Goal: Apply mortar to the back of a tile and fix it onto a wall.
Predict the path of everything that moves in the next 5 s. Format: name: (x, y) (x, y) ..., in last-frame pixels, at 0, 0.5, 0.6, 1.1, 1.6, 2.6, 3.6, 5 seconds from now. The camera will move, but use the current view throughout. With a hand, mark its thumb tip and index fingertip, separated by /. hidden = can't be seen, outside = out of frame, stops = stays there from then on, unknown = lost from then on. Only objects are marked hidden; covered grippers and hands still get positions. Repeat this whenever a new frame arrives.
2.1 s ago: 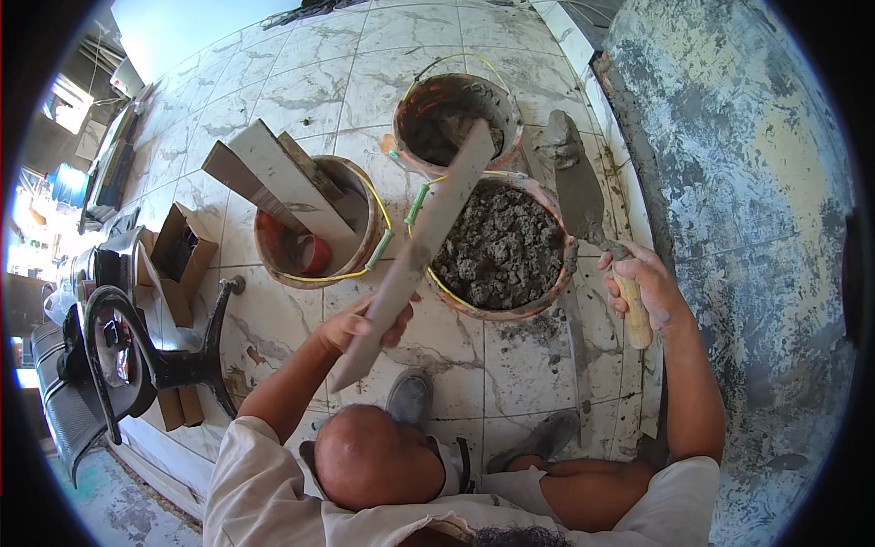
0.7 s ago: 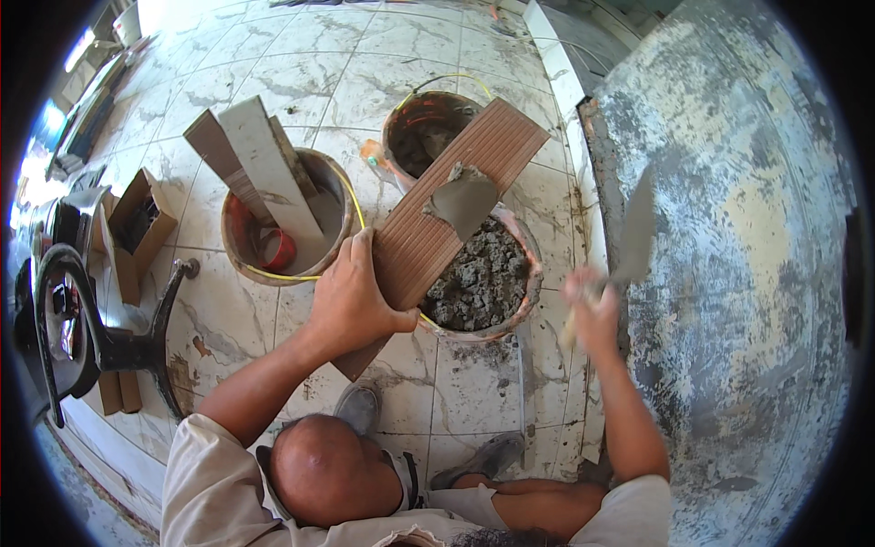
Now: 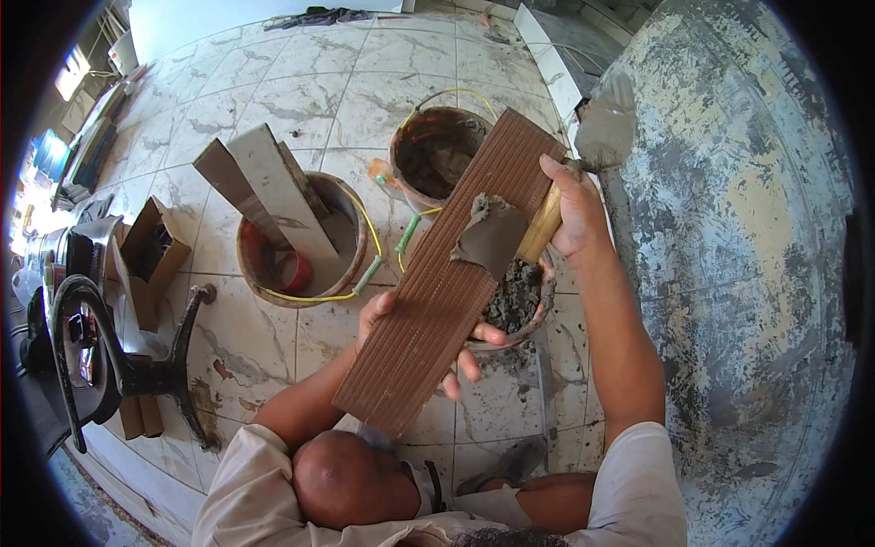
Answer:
long brown-backed tile: (448, 271) (423, 280) (428, 287) (420, 286) (423, 293) (450, 235) stops
trowel with wooden handle: (585, 157) (547, 246) (533, 246) (577, 180) (546, 205) (526, 276) (562, 277) (544, 258)
left hand: (386, 293)/(482, 300) (373, 292)/(442, 282) (379, 301)/(447, 292) (359, 329)/(427, 305) (369, 321)/(440, 307) (394, 222)/(468, 227) (411, 203)/(481, 209) (402, 229)/(464, 231)
right hand: (556, 156)/(542, 155) (577, 283)/(593, 266) (565, 276)/(581, 264) (594, 211)/(605, 203) (579, 230)/(590, 230) (548, 276)/(569, 297) (586, 294)/(583, 321) (575, 258)/(589, 282)

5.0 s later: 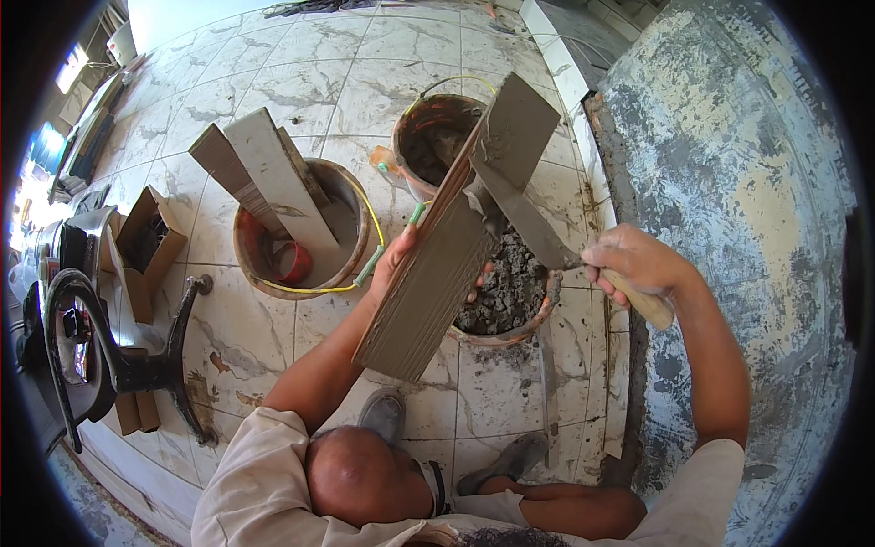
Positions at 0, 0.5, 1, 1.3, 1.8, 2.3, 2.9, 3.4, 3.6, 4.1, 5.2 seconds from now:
long brown-backed tile: (457, 228) (465, 112) (420, 3) (403, 54) (376, 85) (384, 248) (393, 300) (399, 301) (394, 300) (399, 299) (403, 299)
trowel with wooden handle: (554, 250) (525, 206) (504, 137) (502, 163) (602, 208) (568, 262) (506, 287) (515, 281) (561, 255) (534, 272) (525, 284)
left hand: (406, 218)/(470, 221) (432, 73)/(496, 84) outside outside (323, 47)/(398, 34) (337, 257)/(395, 254) (362, 303)/(409, 299) (360, 298)/(413, 303) (361, 299)/(412, 305) stops
right hand: (585, 252)/(599, 276) (554, 209)/(574, 233) (527, 151)/(536, 154) (519, 169)/(529, 172) (618, 223)/(636, 228) (587, 297)/(599, 289) (523, 309)/(533, 307) (534, 285)/(555, 294) (584, 256)/(602, 263) (540, 283)/(562, 290) (543, 286)/(563, 300)

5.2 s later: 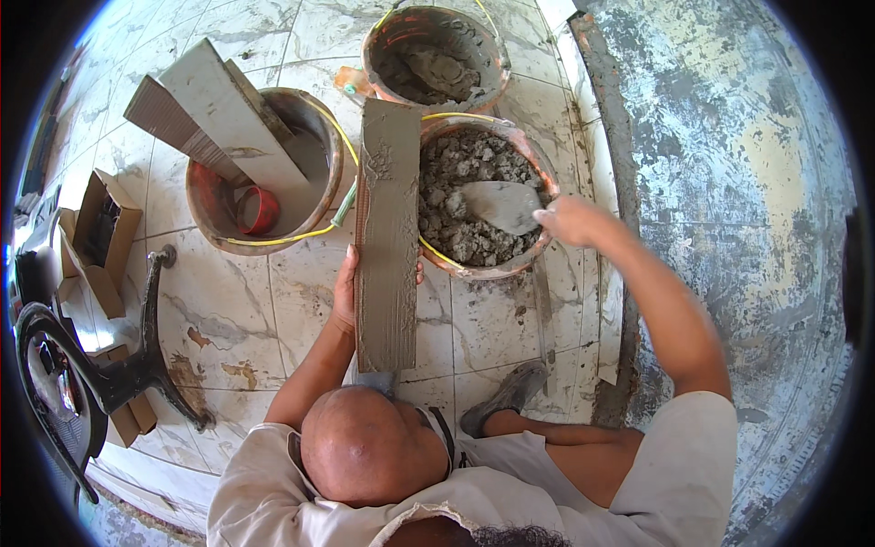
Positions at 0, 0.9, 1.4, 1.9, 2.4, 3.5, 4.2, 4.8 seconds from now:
long brown-backed tile: (387, 235) (386, 239) (407, 253) (406, 256) (402, 252) (415, 232) (420, 213) (428, 227)
trowel with wooden handle: (520, 209) (526, 224) (496, 231) (483, 225) (468, 208) (548, 160) (559, 137) (523, 216)
left hand: (347, 243)/(403, 238) (347, 246)/(404, 240) (367, 256)/(425, 257) (369, 256)/(428, 258) (364, 248)/(423, 247) (360, 231)/(434, 233) (367, 214)/(439, 210) (384, 222)/(450, 220)
right hand: (541, 212)/(561, 226) (538, 237)/(551, 257) (515, 252)/(514, 279) (516, 230)/(504, 263) (492, 235)/(501, 244) (573, 184)/(575, 204) (594, 161)/(604, 177) (556, 231)/(572, 255)

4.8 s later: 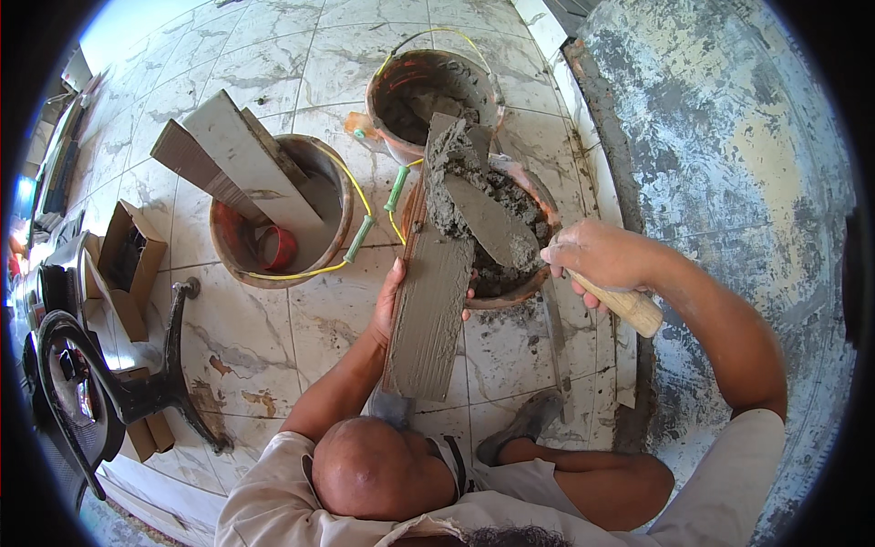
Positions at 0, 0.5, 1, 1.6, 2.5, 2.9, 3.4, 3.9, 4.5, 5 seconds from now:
long brown-backed tile: (435, 260) (426, 252) (423, 253) (421, 268) (394, 281) (393, 281) (393, 281) (410, 247) (448, 222) (437, 225)
trowel with wooden handle: (520, 243) (528, 236) (529, 169) (549, 184) (531, 216) (531, 217) (529, 225) (558, 254) (516, 299) (577, 257)
left hand: (393, 256)/(457, 253) (381, 246)/(446, 241) (367, 255)/(441, 250) (369, 287)/(436, 290) (351, 289)/(407, 281) (351, 285)/(406, 279) (351, 272)/(411, 273) (362, 241)/(431, 236) (409, 213)/(461, 209) (392, 202)/(455, 197)
right hand: (551, 256)/(570, 278) (564, 273)/(572, 266) (556, 199)/(565, 191) (585, 191)/(593, 205) (566, 219)/(563, 215) (559, 234)/(562, 233) (558, 241)/(565, 238) (581, 284)/(591, 287) (541, 341)/(539, 362) (602, 291)/(610, 285)

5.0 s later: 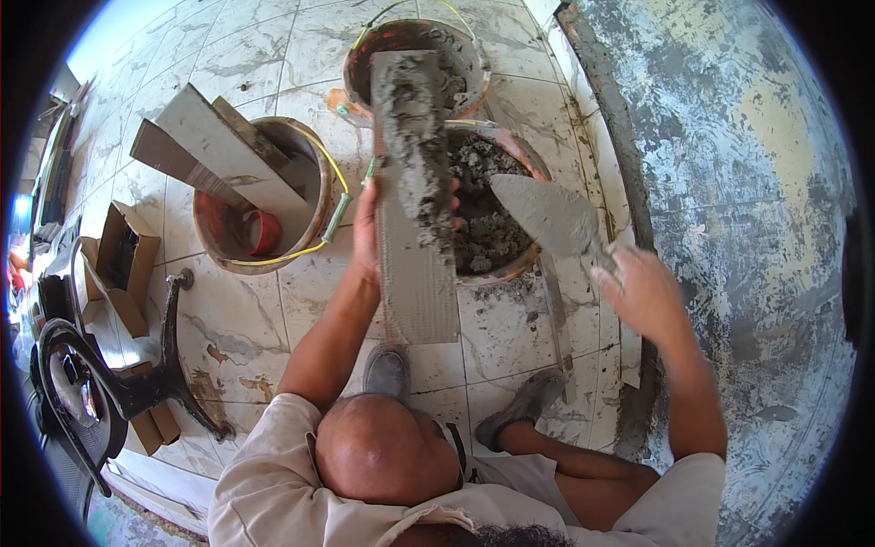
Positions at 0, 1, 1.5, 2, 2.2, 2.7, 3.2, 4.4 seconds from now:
long brown-backed tile: (416, 198) (376, 232) (391, 186) (414, 183) (423, 181) (424, 195) stops
trowel with wooden handle: (570, 228) (527, 220) (516, 270) (490, 281) (518, 230) (499, 216) (505, 213) (492, 118)
left hand: (366, 178)/(434, 169) (332, 227)/(390, 208) (344, 176)/(406, 153) (376, 158)/(433, 143) (375, 153)/(439, 135) (372, 171)/(427, 162) (378, 168)/(431, 160) (378, 167)/(428, 154)
right hand: (598, 266)/(607, 259) (558, 235)/(561, 223) (549, 308)/(550, 309) (530, 320)/(517, 341) (555, 280)/(556, 276) (531, 244)/(537, 232) (546, 245)/(556, 226) (523, 161)/(531, 166)

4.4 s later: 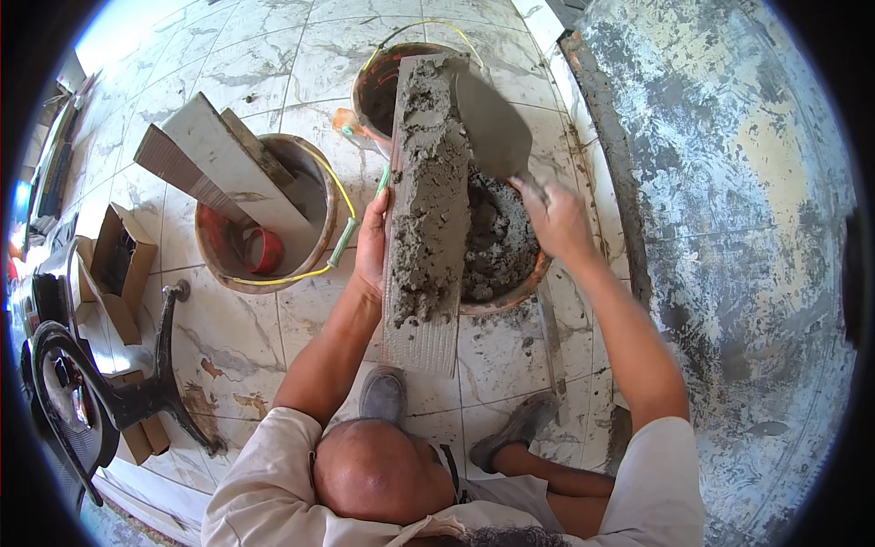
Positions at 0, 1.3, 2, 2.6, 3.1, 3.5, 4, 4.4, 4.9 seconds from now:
long brown-backed tile: (428, 216) (367, 196) (319, 255) (340, 244) (383, 239) stops
trowel with wooden handle: (502, 144) (495, 370) (440, 300) (501, 308) (519, 203) (536, 203) (535, 173) (529, 202) (517, 236)
left hand: (388, 189)/(438, 178) (310, 140)/(393, 122) (265, 220)/(316, 194) (286, 214)/(343, 194) (343, 226)/(397, 217) stops
right hand: (530, 188)/(537, 193) (527, 387)/(537, 382) (455, 331)/(468, 327) (535, 317)/(544, 335) (545, 223)/(548, 225) (562, 219)/(582, 226) (565, 184)/(571, 183) (541, 216)/(560, 217) (536, 254)/(555, 256)

